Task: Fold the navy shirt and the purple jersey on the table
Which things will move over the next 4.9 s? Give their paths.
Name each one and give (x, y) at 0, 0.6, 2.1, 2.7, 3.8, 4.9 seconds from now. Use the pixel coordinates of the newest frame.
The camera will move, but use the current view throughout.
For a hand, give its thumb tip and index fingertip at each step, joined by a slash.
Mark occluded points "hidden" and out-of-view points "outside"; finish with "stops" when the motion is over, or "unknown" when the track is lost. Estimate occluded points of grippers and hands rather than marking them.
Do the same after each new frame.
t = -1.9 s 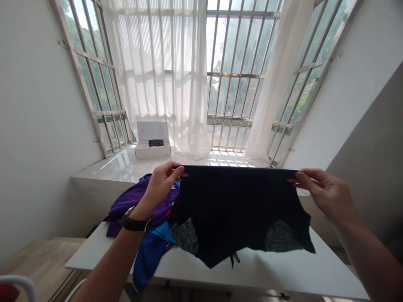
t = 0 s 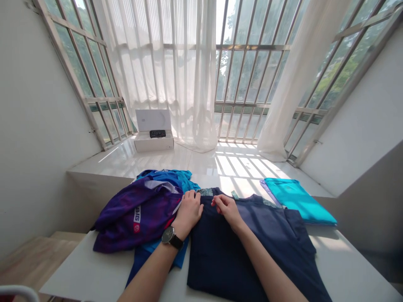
left hand: (201, 204)/(200, 197) (196, 200)/(200, 196) (197, 202)/(193, 198) (190, 204)/(202, 194) (203, 203)/(207, 194) (201, 204)/(211, 198)
right hand: (213, 195)/(212, 203) (213, 197)/(213, 204) (214, 212)/(211, 211) (215, 211)/(212, 213) (216, 208)/(214, 211) (217, 208)/(215, 210)

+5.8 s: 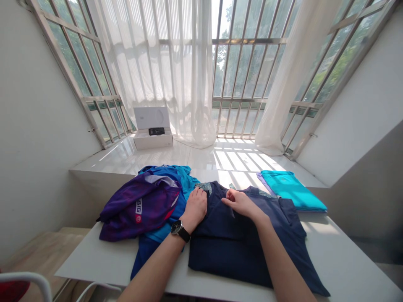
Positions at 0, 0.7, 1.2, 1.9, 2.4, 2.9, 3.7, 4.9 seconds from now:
left hand: (205, 200)/(207, 197) (206, 195)/(210, 199) (214, 228)/(210, 192) (201, 200)/(203, 183) (191, 188)/(197, 179) (200, 196)/(201, 186) (195, 189)/(199, 185) (224, 215)/(219, 198)
right hand: (223, 200)/(226, 201) (219, 184)/(213, 187) (221, 187)/(216, 187) (224, 185)/(213, 183) (219, 189)/(213, 190) (213, 198)/(212, 197) (216, 199)/(214, 188) (273, 208)/(274, 209)

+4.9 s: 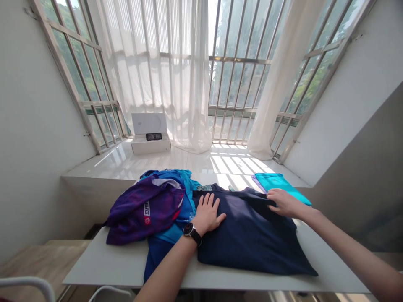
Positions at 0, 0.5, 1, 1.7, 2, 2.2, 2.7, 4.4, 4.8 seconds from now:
navy shirt: (249, 231) (249, 230) (250, 229) (250, 230) (244, 230) (244, 229) (243, 230) (249, 244) (247, 243)
left hand: (226, 214)/(220, 199) (226, 214)/(219, 199) (226, 213)/(219, 199) (225, 213)/(219, 198) (224, 214)/(218, 199) (224, 214)/(218, 199) (224, 214)/(218, 199) (226, 229)/(219, 209) (225, 228)/(220, 209)
right hand: (268, 205)/(269, 206) (284, 204)/(284, 200) (266, 191)/(270, 190) (288, 213)/(294, 216) (279, 212)/(287, 215) (279, 214)/(288, 220) (268, 209)/(268, 209) (281, 208)/(285, 210) (268, 209)/(269, 207)

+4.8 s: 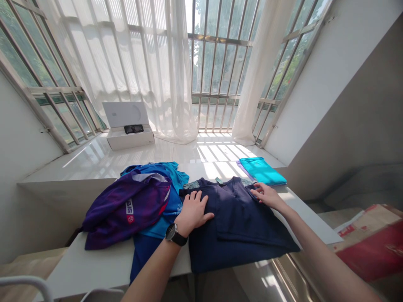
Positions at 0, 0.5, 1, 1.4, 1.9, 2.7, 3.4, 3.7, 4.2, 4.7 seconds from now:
left hand: (213, 214)/(208, 197) (211, 210)/(222, 206) (216, 215)/(224, 209) (218, 211)/(221, 209) (207, 194)/(206, 186) (194, 190)/(194, 190) (214, 203)/(208, 190) (213, 203)/(208, 189) (222, 228)/(216, 207) (211, 268)/(216, 230)
right hand: (251, 190)/(253, 188) (263, 207)/(260, 208) (258, 216)/(253, 211) (222, 239)/(221, 234) (273, 186)/(271, 184) (263, 184)/(262, 184) (242, 198)/(243, 188) (242, 198)/(243, 187) (248, 204)/(248, 192) (268, 241)/(266, 219)

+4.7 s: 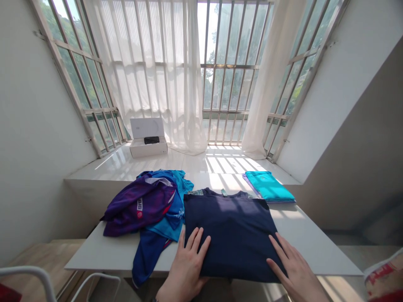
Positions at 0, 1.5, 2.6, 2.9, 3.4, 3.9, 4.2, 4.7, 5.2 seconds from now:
navy shirt: (232, 233) (235, 233) (239, 233) (240, 234) (244, 232) (248, 232) stops
left hand: (205, 273)/(213, 236) (183, 272)/(199, 257) (189, 267)/(201, 258) (216, 285)/(214, 256) (234, 287)/(230, 259) (224, 271)/(228, 265) (223, 267)/(228, 266) (226, 267)/(238, 267) (232, 255)/(240, 248)
right hand: (268, 258)/(268, 236) (211, 219)/(210, 220) (196, 215)/(193, 202) (183, 211)/(192, 200) (197, 219)/(193, 199) (208, 202)/(206, 198) (217, 199)/(217, 190) (219, 196)/(223, 197) (222, 194)/(225, 189)

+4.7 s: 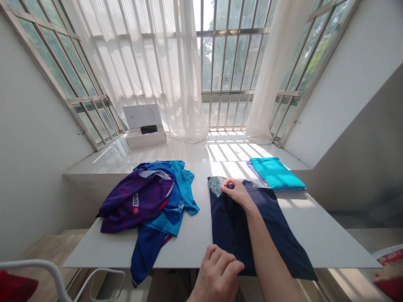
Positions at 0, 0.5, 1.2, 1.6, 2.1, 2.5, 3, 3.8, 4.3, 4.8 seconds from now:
navy shirt: (253, 226) (253, 225) (236, 218) (224, 206) (226, 206) (224, 206) (215, 209) (213, 209) (213, 206) (226, 258)
left hand: (229, 267)/(243, 268) (236, 254)/(245, 247) (219, 235)/(217, 212) (216, 240)/(214, 215) (275, 251)/(262, 236) (263, 233)/(267, 228) (233, 237)/(240, 228) (226, 233)/(222, 211) (204, 257)/(203, 223) outside
right hand: (221, 188)/(225, 188) (225, 185)/(228, 179) (207, 195)/(207, 183) (213, 180)/(214, 171) (241, 179)/(244, 178) (243, 175)/(243, 174) (226, 171)/(226, 171) (214, 188)/(214, 178) (221, 231)/(219, 208) outside/(246, 283)

